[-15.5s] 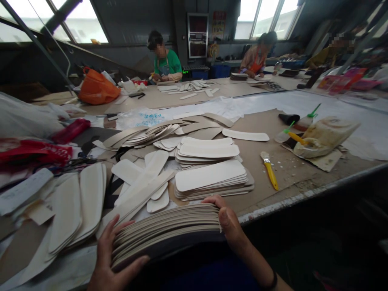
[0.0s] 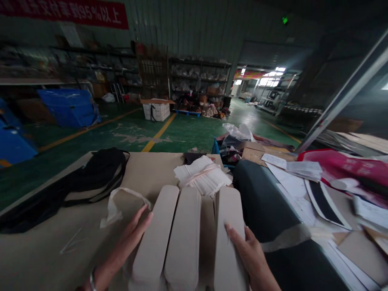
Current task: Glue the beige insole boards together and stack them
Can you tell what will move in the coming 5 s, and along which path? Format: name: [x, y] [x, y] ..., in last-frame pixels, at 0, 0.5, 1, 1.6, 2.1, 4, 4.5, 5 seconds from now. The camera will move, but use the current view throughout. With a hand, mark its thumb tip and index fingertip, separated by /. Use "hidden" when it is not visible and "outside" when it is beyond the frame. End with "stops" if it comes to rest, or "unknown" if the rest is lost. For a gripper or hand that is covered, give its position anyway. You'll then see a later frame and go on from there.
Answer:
stack of beige insole boards: [230, 238] [210, 239] [206, 235] [210, 236] [210, 236] hidden hidden hidden
left hand: [150, 212]/[149, 205] [153, 217]/[153, 212] [157, 215]/[154, 211] outside outside unknown
right hand: [230, 223]/[228, 223] [209, 220]/[215, 224] [212, 226]/[213, 223] outside outside unknown

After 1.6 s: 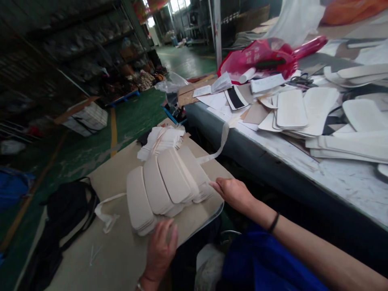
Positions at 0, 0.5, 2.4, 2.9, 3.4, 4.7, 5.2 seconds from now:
left hand: [173, 227]/[173, 220] [189, 225]/[186, 210] unknown
right hand: [211, 183]/[218, 191] [269, 216]/[274, 227] outside outside outside outside outside

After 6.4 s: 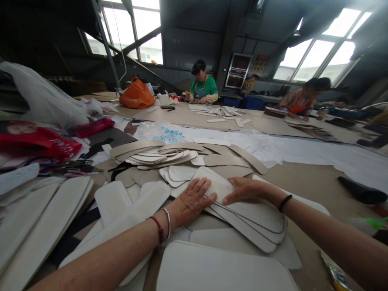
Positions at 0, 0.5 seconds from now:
left hand: [204, 199]/[214, 196] [169, 210]/[186, 196]
right hand: [224, 203]/[224, 190] [233, 206]/[229, 185]

